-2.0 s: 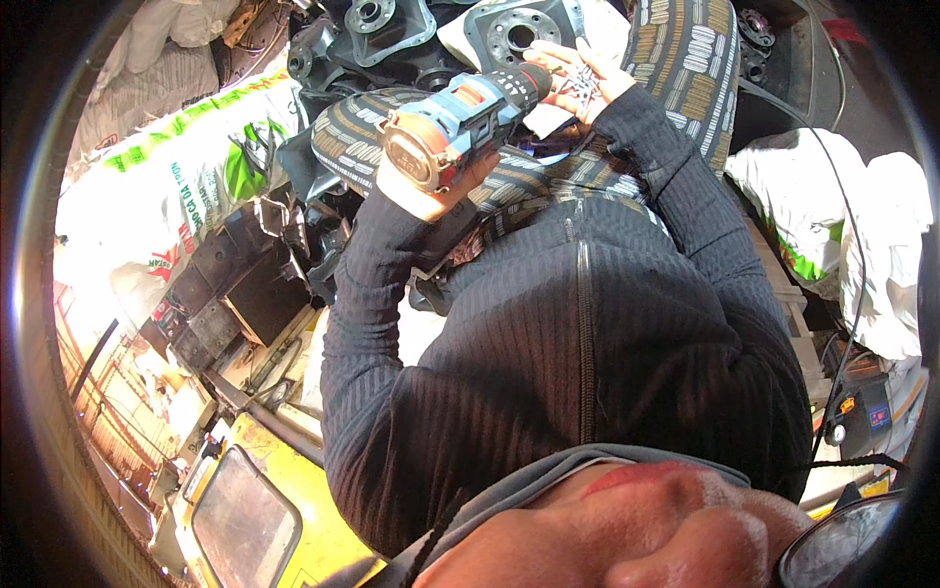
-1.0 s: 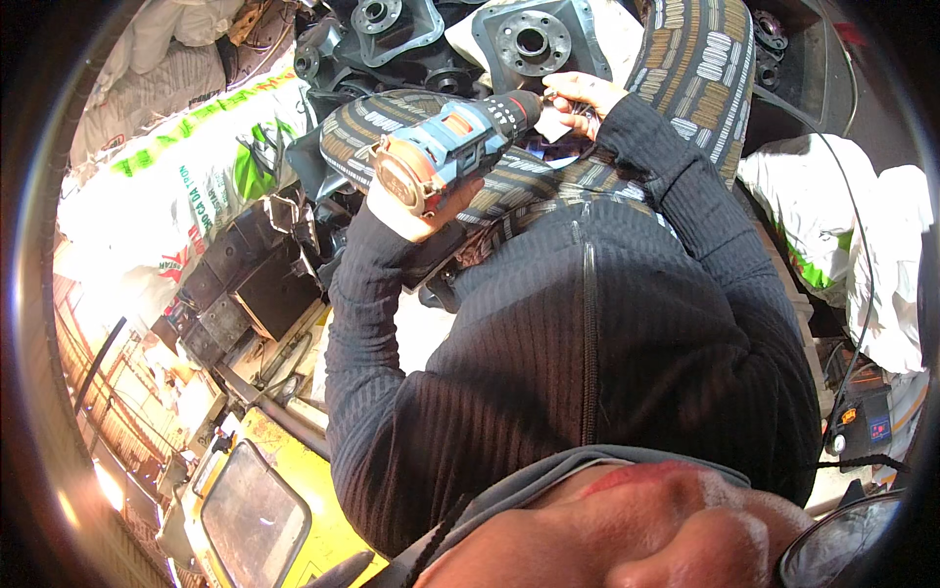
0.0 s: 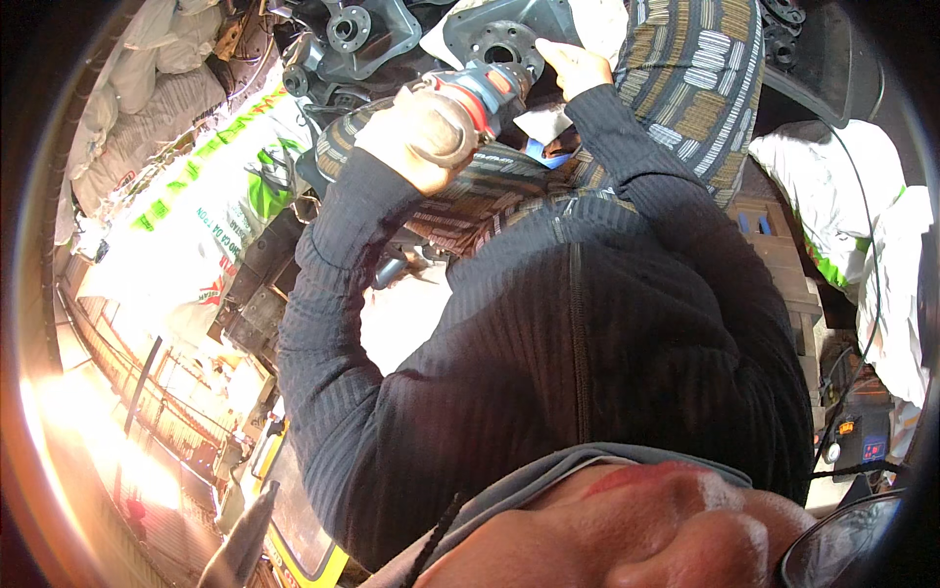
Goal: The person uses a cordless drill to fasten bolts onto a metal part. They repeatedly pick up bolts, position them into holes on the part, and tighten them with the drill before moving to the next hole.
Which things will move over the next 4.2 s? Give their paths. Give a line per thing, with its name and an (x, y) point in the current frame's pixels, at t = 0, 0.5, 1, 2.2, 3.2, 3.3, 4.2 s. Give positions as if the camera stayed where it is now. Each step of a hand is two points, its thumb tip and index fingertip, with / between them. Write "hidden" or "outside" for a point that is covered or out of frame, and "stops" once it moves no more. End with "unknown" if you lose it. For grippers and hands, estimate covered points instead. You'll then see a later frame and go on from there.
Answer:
blue and red cordless drill: (467, 106) (476, 106) (446, 144) (444, 183) (418, 158) (419, 151) (443, 144)
handful of small silver bolts: hidden hidden (584, 68) (567, 93) (583, 89) hidden hidden
left hand: (458, 153)/(450, 116) (472, 152)/(461, 109) (480, 190)/(454, 148) (473, 219)/(460, 179) (443, 194)/(426, 158) (445, 186)/(430, 153) (444, 185)/(442, 139)
right hand: (538, 49)/(539, 49) (538, 55)/(538, 55) (568, 38)/(552, 29) (560, 54)/(534, 57) (567, 51)/(551, 51) (576, 43)/(560, 40) (544, 57)/(541, 56)

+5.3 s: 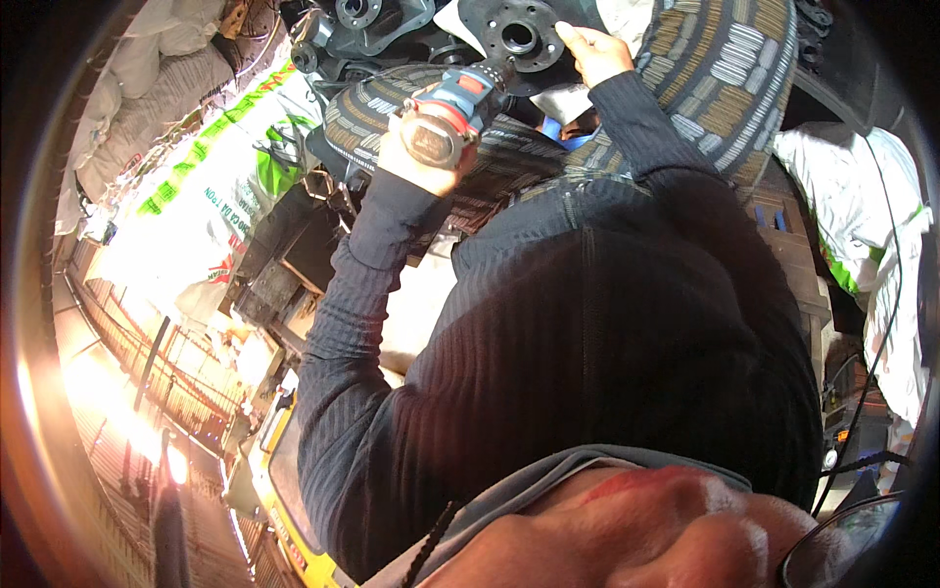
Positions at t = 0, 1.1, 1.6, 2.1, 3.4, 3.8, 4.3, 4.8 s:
blue and red cordless drill: (455, 106) (472, 148) (448, 138) (462, 139) (454, 65) (453, 72) (457, 55) (537, 181)
black square horn part with round flange: (523, 31) (514, 32) (514, 32) (514, 32) (532, 16) (533, 22) (532, 23) outside
handful of small silver bolts: hidden (597, 71) (593, 94) (587, 86) hidden hidden hidden hidden
left hand: (467, 157)/(449, 107) (491, 192)/(491, 165) (475, 197)/(466, 167) (483, 189)/(478, 153) (451, 110)/(435, 66) (461, 101)/(455, 31) (459, 91)/(468, 58) (499, 230)/(490, 179)
right hand: (558, 30)/(559, 34) (591, 36)/(557, 22) (571, 55)/(544, 49) (569, 47)/(550, 44) (558, 35)/(557, 32) (554, 45)/(561, 44) (552, 38)/(559, 38) outside

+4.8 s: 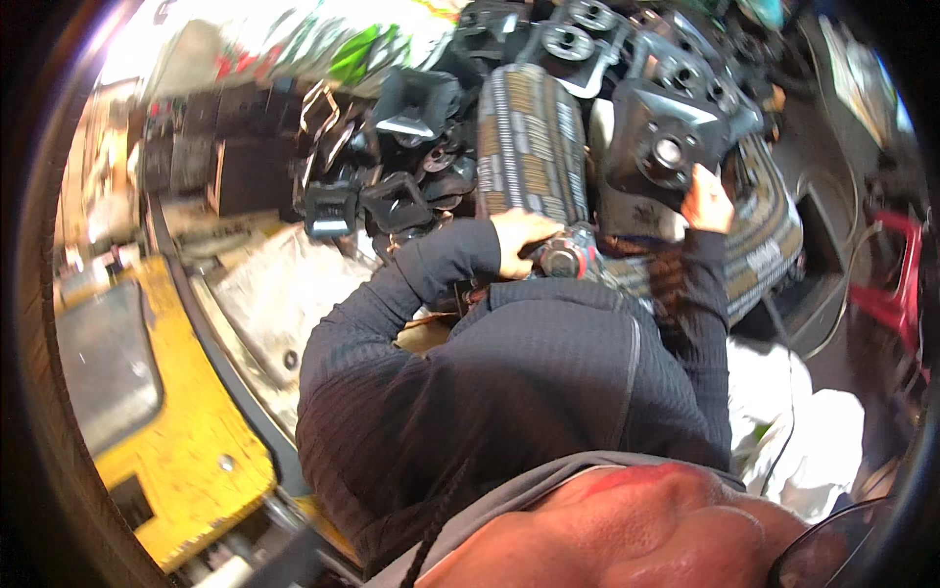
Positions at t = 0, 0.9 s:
blue and red cordless drill: (564, 256) (534, 259)
black square horn part with round flange: (664, 144) (617, 75)
left hand: (531, 264)/(566, 222) (440, 77)/(436, 84)
right hand: (698, 170)/(695, 164) (692, 160)/(677, 144)

